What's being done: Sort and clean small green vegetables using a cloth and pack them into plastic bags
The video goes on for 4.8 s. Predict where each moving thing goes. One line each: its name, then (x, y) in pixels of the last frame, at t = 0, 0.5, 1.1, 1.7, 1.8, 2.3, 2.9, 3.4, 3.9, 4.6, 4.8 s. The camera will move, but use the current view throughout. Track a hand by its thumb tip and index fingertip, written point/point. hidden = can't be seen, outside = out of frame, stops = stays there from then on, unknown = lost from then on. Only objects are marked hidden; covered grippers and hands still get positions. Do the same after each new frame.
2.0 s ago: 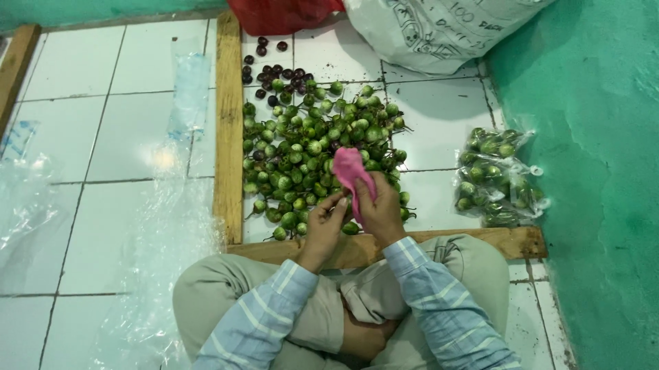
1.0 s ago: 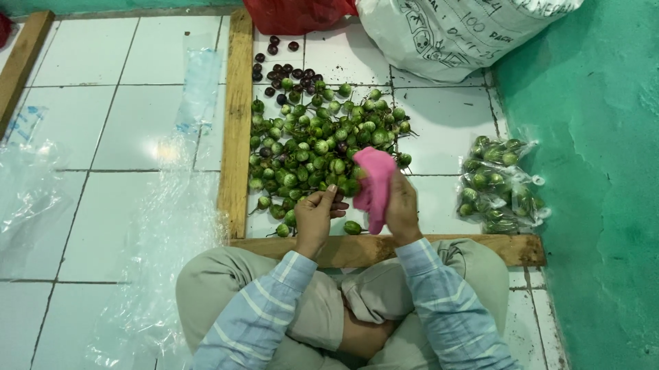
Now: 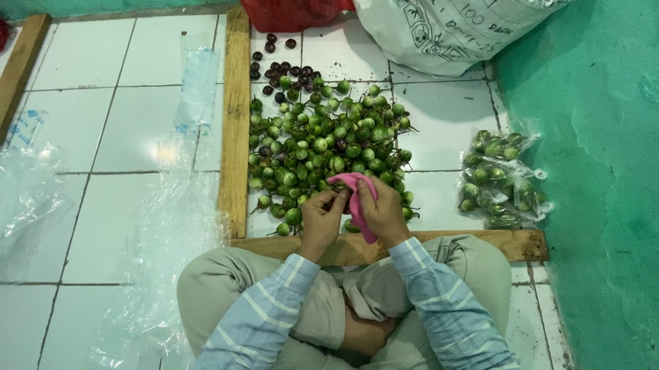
pink cloth: (356, 198) (341, 196) (356, 199) (366, 185) (383, 176) (343, 197) (396, 181) (406, 180) (408, 177) (403, 175) (343, 179)
small green eggplant: hidden hidden (345, 187) (348, 210) (342, 209) hidden hidden (338, 254) stops
small green eggplant: (351, 225) (351, 225) (351, 225) (351, 225) (351, 225) (351, 225) (351, 225) (351, 225) (358, 227) (338, 195) (342, 196)
left hand: (349, 189)/(352, 201) (333, 193)/(336, 202) (351, 198)/(343, 186) (356, 219)/(351, 206) (349, 214)/(343, 202) (342, 197)/(343, 197) (337, 249)/(328, 248) (344, 234)/(322, 239) (357, 231)/(358, 218) (342, 191)/(334, 184) (352, 196)/(350, 185)
right hand: (356, 182)/(354, 195) (335, 198)/(340, 184) (360, 183)/(358, 202) (359, 185)/(359, 184) (378, 169)/(374, 172) (342, 190)/(352, 198) (414, 161)/(403, 177) (424, 162)/(409, 176) (427, 161)/(413, 172) (400, 168)/(394, 160) (353, 196)/(350, 170)

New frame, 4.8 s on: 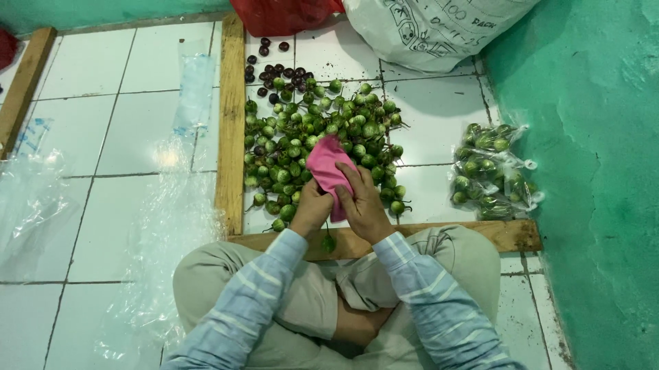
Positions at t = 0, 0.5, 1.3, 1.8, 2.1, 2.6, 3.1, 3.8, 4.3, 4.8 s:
pink cloth: (329, 170) (345, 182) (354, 187) (330, 194) (344, 185) (349, 190) (320, 195) (393, 169) stops
small green eggplant: (332, 189) (340, 189) (340, 188) (324, 200) (321, 195) (331, 209) hidden hidden hidden (345, 243)
left hand: (342, 188)/(340, 178) (330, 186)/(334, 194) (324, 184)/(328, 181) (319, 188)/(325, 191) (334, 199)/(324, 185) (337, 216)/(332, 205) (324, 199)/(325, 196) (353, 245)/(343, 227) (344, 243)/(343, 226) (348, 221)/(335, 209)
right hand: (339, 186)/(336, 161) (356, 171)/(348, 183) (362, 157)/(344, 171) (333, 193)/(328, 186) (349, 180)/(341, 170) (329, 177)/(333, 191) (320, 201)/(325, 184) (414, 152)/(399, 171) stops

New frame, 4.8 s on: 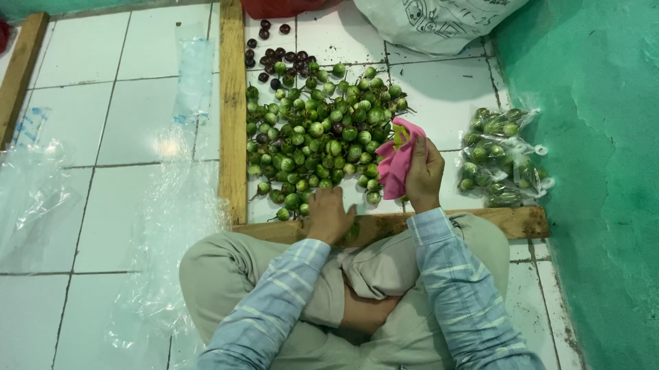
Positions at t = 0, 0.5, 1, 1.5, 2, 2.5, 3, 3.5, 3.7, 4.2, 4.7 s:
pink cloth: (396, 156) (394, 158) (383, 159) (365, 174) (368, 171) (357, 182) (352, 179) (362, 172) (349, 188) (369, 178) (363, 183)
small green eggplant: hidden (329, 161) (352, 152) (348, 160) (344, 169) (346, 177) (346, 176) (345, 174) (340, 185) (328, 208) (320, 236)
left hand: (353, 209)/(340, 197) (339, 168)/(324, 157) (362, 156)/(355, 147) (362, 173)/(363, 167) (334, 169)/(336, 162) (341, 174)/(344, 170) (340, 177)/(342, 183) (335, 173)/(337, 183) (335, 178)/(337, 186) (324, 192)/(321, 201) (320, 222)/(316, 227)
right hand: (420, 138)/(404, 157) (415, 135)/(398, 154) (397, 140)/(383, 150) (366, 157)/(369, 175) (376, 143)/(346, 155) (364, 159)/(352, 187) (341, 176)/(347, 175) (363, 169)/(355, 156) (340, 177)/(345, 182) (371, 155)/(352, 169) (361, 160)/(364, 183)

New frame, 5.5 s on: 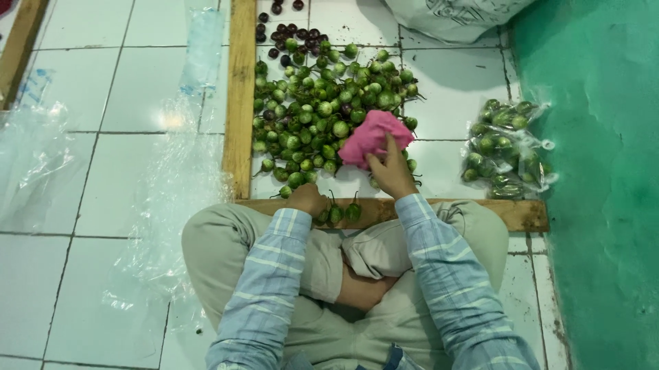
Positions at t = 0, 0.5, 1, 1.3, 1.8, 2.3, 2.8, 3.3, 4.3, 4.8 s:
small clear plastic bag: hidden hidden hidden hidden (142, 181) (229, 124) (322, 129) (349, 130) (339, 138) (346, 136)
left hand: (323, 196)/(313, 198) (276, 190)/(275, 180) (141, 205)/(129, 200) (135, 190)/(124, 185) (120, 184)/(126, 173) (191, 133)/(190, 123) (320, 119)/(320, 119) (346, 149)/(346, 139) (344, 165)/(340, 160) (328, 147)/(332, 143)
right hand: (361, 156)/(380, 132) (331, 181)/(327, 173) (171, 198)/(172, 193) (150, 207)/(159, 201) (138, 174)/(182, 159) (237, 130)/(239, 132) (332, 149)/(335, 120) (364, 138)/(359, 129) (354, 155)/(355, 149) (348, 162)/(360, 150)

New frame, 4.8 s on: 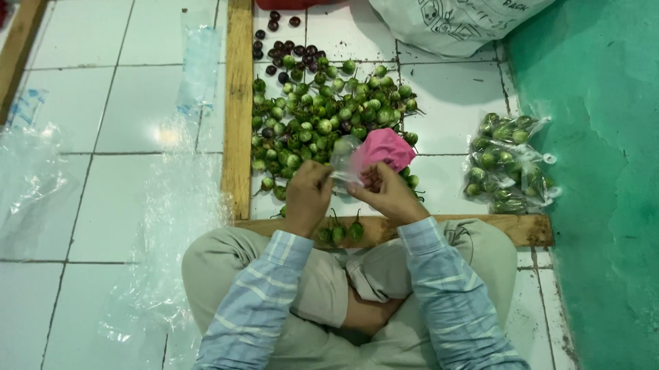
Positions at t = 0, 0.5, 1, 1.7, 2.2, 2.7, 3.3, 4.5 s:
small green eggplant: (338, 233) (338, 233) (338, 233) (338, 233) (338, 233) (336, 233) (356, 180) hidden
small green eggplant: (356, 230) (353, 233) (358, 183) (341, 184) hidden hidden hidden hidden
small clear plastic bag: (346, 164) (332, 166) (335, 174) (340, 183) (340, 186) (335, 183) (335, 185) (331, 193)
left hand: (328, 175)/(332, 171) (313, 174)/(314, 162) (325, 178)/(329, 169) (334, 177)/(339, 170) (322, 172)/(330, 163) (319, 173)/(327, 164) (322, 173)/(330, 168) (326, 182)/(331, 176)
right hand: (349, 191)/(361, 177) (345, 242)/(361, 227) (353, 197)/(359, 170) (353, 189)/(350, 176) (360, 185)/(358, 178) (330, 237)/(346, 230) (347, 194)/(355, 173) (333, 196)/(327, 191)

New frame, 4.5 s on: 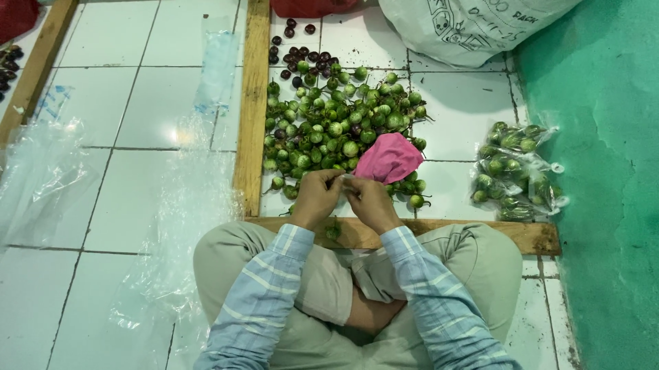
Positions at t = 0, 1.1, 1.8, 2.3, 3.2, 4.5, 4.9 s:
small green eggplant: (333, 231) (354, 181) hidden hidden hidden hidden hidden
small clear plastic bag: (343, 189) (338, 188) (341, 191) (347, 194) (354, 176) (353, 198) (355, 199)
left hand: (339, 177)/(344, 172) (327, 172)/(330, 168) (338, 173)/(343, 172) (355, 191)/(361, 186) (355, 212)/(349, 208) (337, 191)/(342, 184) (341, 192)/(347, 183)
right hand: (344, 192)/(339, 187) (346, 188)/(350, 175) (339, 187)/(342, 186) (352, 198)/(341, 188) (355, 185)/(362, 195) (368, 196)/(367, 193) (369, 197)/(369, 191)

